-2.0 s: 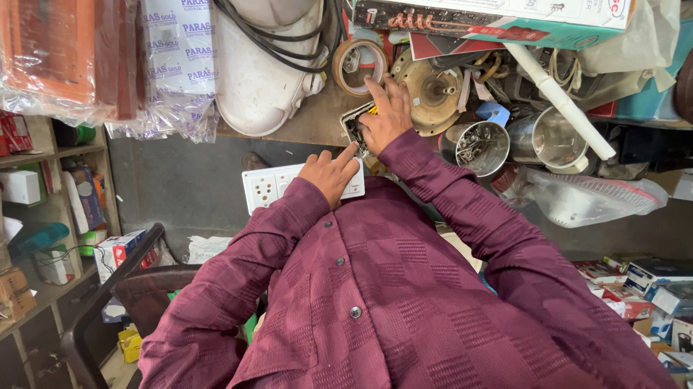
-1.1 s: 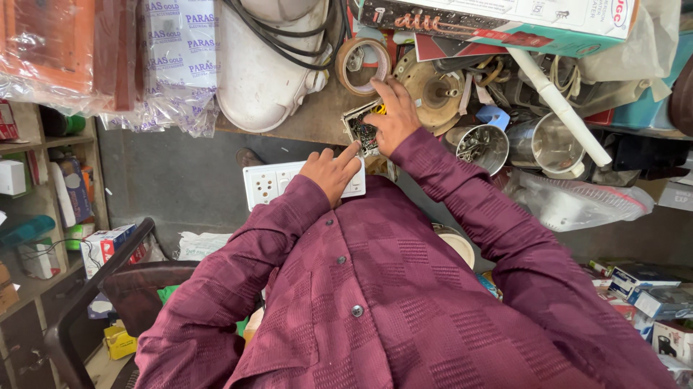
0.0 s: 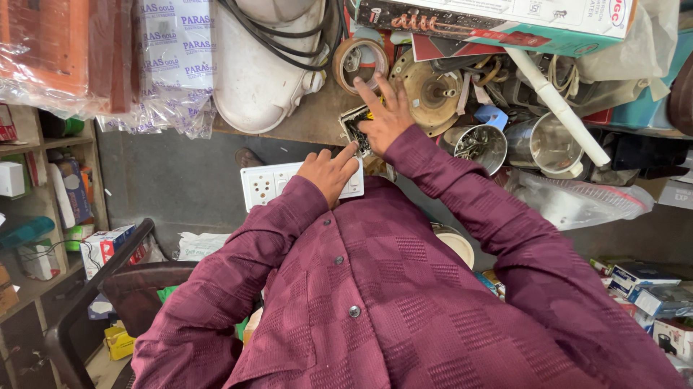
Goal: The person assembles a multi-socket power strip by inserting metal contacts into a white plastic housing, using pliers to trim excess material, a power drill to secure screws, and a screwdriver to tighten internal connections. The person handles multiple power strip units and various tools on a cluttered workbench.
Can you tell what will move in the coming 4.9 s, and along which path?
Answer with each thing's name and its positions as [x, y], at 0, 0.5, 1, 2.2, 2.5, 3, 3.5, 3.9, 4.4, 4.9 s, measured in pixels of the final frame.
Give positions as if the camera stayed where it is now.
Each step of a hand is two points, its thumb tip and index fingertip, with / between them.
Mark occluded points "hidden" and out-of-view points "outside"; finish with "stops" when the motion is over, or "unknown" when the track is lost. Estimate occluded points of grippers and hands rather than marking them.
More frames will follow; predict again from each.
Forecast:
white switch and socket board: [302, 183] [303, 183] [303, 181] [311, 181] [311, 180] [312, 178] [310, 180] [224, 225] [73, 304] outside
small metal screw: hidden hidden hidden hidden hidden hidden hidden [293, 160] [20, 229] outside
left hand: [333, 196]/[349, 167] [333, 191]/[349, 166] [333, 195]/[351, 166] [339, 197]/[360, 161] [341, 193]/[360, 161] [343, 192]/[359, 162] [342, 199]/[354, 160] [170, 221]/[227, 156] outside/[15, 211] outside
right hand: [369, 131]/[368, 131] [372, 127]/[366, 124] [370, 132]/[373, 128] [361, 116]/[366, 113] [357, 120]/[363, 115] [358, 121]/[363, 118] [376, 108]/[376, 108] [301, 159]/[296, 157] [31, 223]/[30, 223] outside

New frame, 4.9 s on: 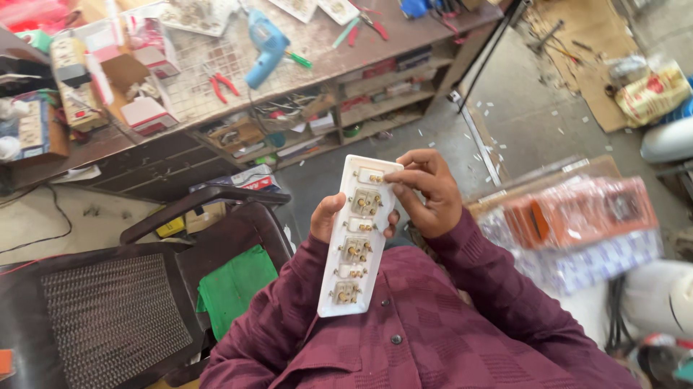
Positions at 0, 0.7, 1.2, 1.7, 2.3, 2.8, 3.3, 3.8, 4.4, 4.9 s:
white switch and socket board: [358, 234] [318, 106] [308, 66] [272, 29] outside outside [247, 11] outside outside [186, 18]
small metal screw: [384, 178] [336, 50] hidden hidden hidden hidden hidden hidden hidden hidden
left hand: [337, 197]/[389, 187] [285, 67]/[335, 59] [276, 30]/[323, 24] outside outside outside outside outside outside outside
right hand: [396, 188]/[390, 181] [342, 67]/[338, 48] [327, 22]/[326, 10] outside outside outside [273, 24]/[274, 23] [274, 14]/outside [270, 12]/[261, 4] [298, 70]/[311, 66]

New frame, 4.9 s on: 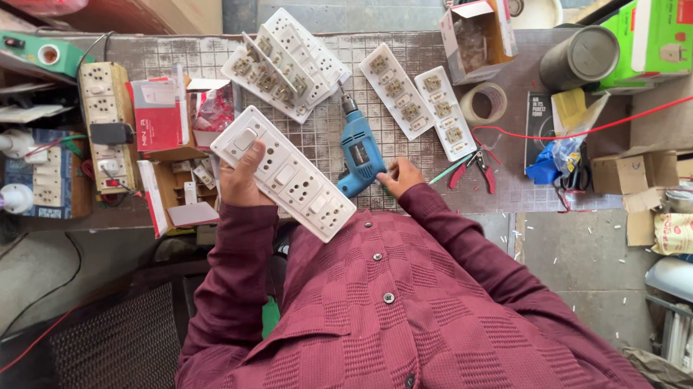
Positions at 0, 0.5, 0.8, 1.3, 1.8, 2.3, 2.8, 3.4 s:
white switch and socket board: [284, 173] [271, 179] [272, 174] [311, 159] [321, 144] [323, 146] [322, 157] [319, 154]
blue power drill: [360, 150] [365, 147] [382, 147] [485, 143] [458, 200] [463, 199] [457, 211] [444, 224]
left hand: [259, 143]/[254, 126] [253, 149]/[251, 136] [254, 142]/[258, 129] [308, 129]/[312, 115] [335, 132]/[331, 105] [341, 138]/[331, 108] [340, 140]/[330, 117] [340, 141]/[328, 116]
right hand: [378, 174]/[392, 168] [349, 174]/[358, 170] [381, 174]/[376, 166] [465, 209]/[461, 169] [469, 256]/[473, 221] [482, 255]/[485, 223] [489, 268]/[506, 215] [475, 276]/[491, 218]

